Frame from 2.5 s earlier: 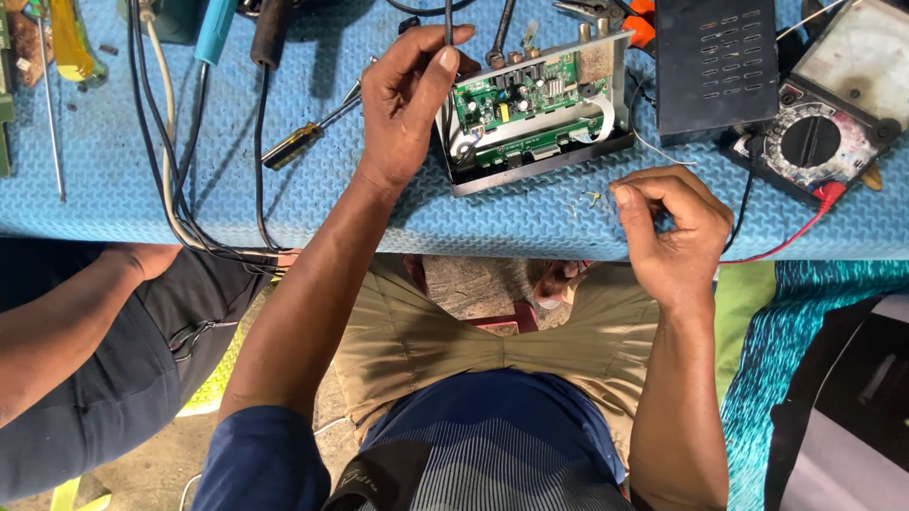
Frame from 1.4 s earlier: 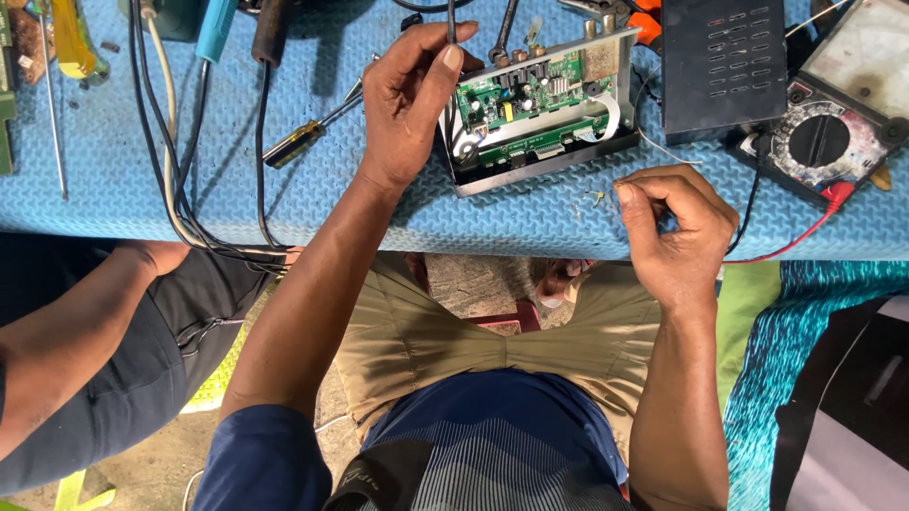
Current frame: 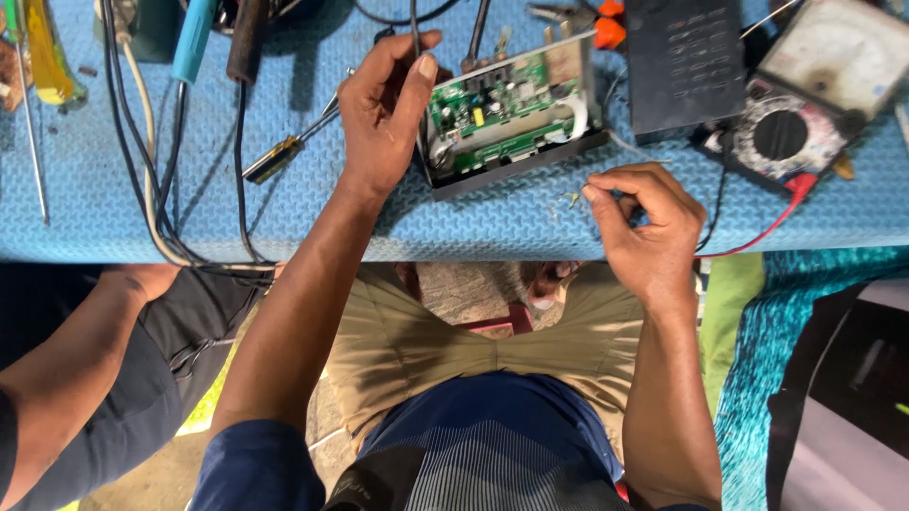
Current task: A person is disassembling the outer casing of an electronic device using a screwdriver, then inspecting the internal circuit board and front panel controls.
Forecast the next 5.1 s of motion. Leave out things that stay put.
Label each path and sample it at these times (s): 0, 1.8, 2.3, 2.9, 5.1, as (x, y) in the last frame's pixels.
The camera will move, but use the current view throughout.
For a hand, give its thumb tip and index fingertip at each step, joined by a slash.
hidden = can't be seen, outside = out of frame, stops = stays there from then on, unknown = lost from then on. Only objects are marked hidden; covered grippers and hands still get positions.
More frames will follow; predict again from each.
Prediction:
black vented casing cover: (685, 62) (685, 62) outside outside outside
black power cord with plug: (415, 28) outside outside outside (626, 76)
left hand: (424, 79)/(433, 45) (409, 61)/(398, 47) (419, 55)/(402, 47) (403, 51)/(404, 51) (407, 47)/(410, 37)

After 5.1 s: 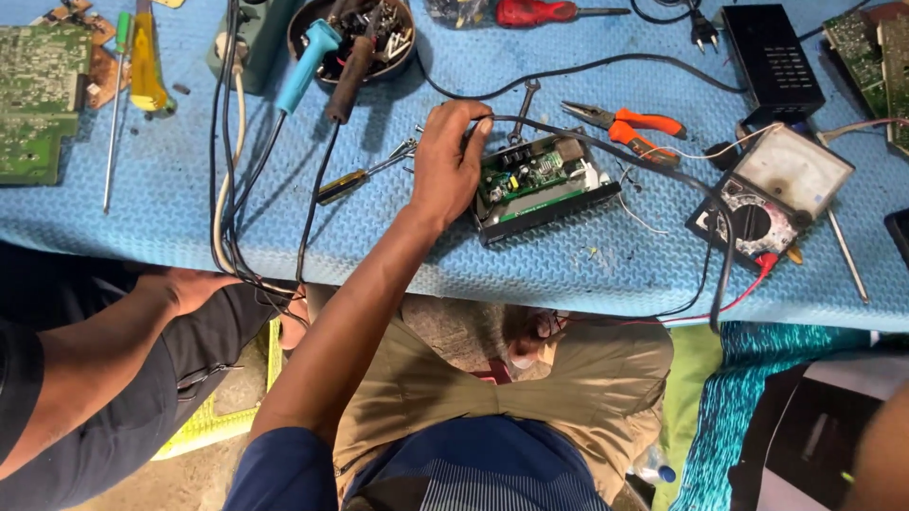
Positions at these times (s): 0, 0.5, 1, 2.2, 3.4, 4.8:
black power cord with plug: (653, 166) (680, 157) (499, 313) (401, 371) (430, 288) (418, 295)
left hand: (485, 120)/(490, 114) (468, 117)/(483, 117) (513, 229)/(517, 191) (238, 301)/(249, 278) outside (141, 48)/(129, 62)

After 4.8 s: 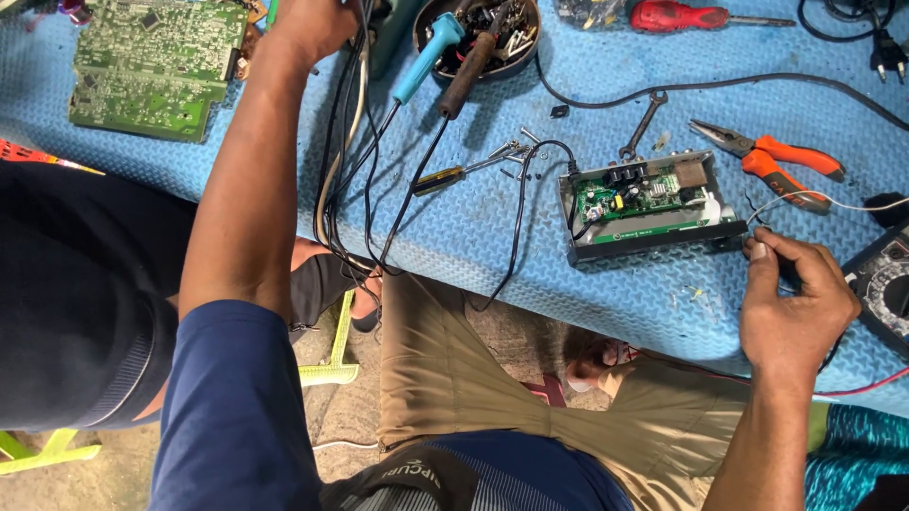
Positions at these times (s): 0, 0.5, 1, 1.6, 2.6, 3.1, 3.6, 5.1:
black power cord with plug: (490, 298) (474, 289) (463, 283) (453, 283) (439, 283) stops
right hand: (766, 246)/(758, 232) (772, 243)/(761, 230) (777, 242)/(771, 233) (790, 244)/(781, 236) (593, 315)/(593, 305) (576, 327)/(583, 303) (625, 295)/(631, 283) (668, 271)/(660, 239)

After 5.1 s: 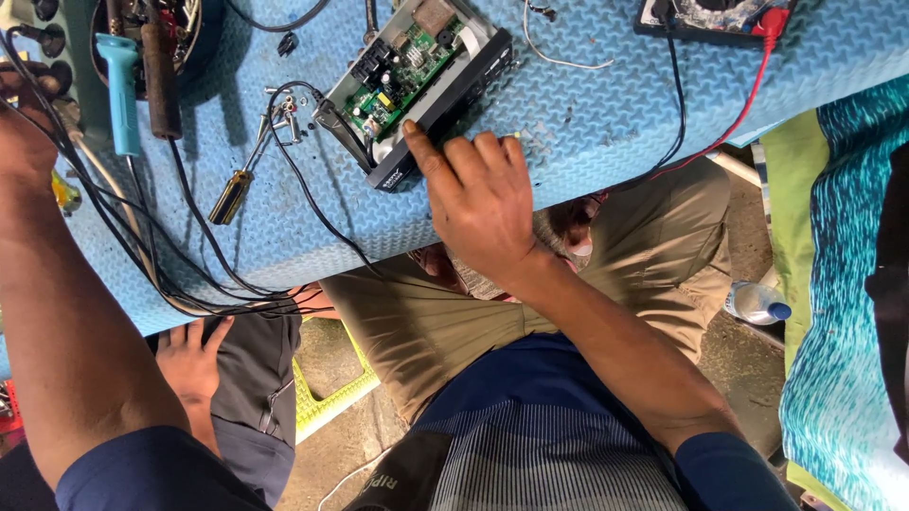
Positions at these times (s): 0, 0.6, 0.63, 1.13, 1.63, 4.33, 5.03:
black power cord with plug: (366, 263) (367, 261) (367, 262) (367, 262) (365, 263) (261, 166) (261, 166)
left hand: (22, 85)/(43, 66) (29, 63)/(31, 67) (29, 67)/(31, 64) (28, 71)/(31, 61) (13, 75)/(31, 63) unknown
right hand: (435, 151)/(407, 124) (413, 152)/(406, 134) (412, 152)/(406, 132) (417, 151)/(405, 124) (418, 149)/(402, 127) (504, 78)/(495, 36) (499, 79)/(490, 41)

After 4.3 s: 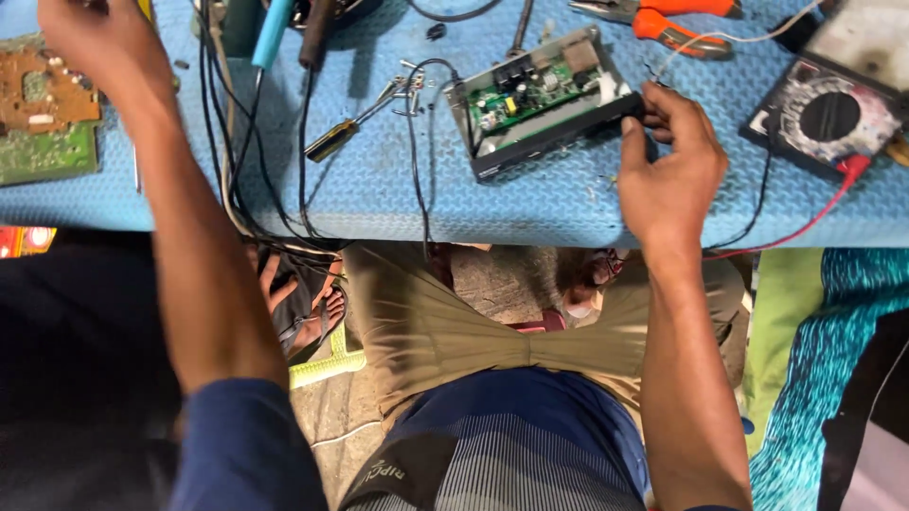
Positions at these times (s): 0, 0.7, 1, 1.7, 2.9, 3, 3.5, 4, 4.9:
right hand: (633, 123)/(644, 87) (626, 123)/(633, 90) (626, 120)/(635, 96) (630, 117)/(639, 100) (633, 126)/(637, 104) (633, 127)/(636, 107) (633, 132)/(633, 115) stops

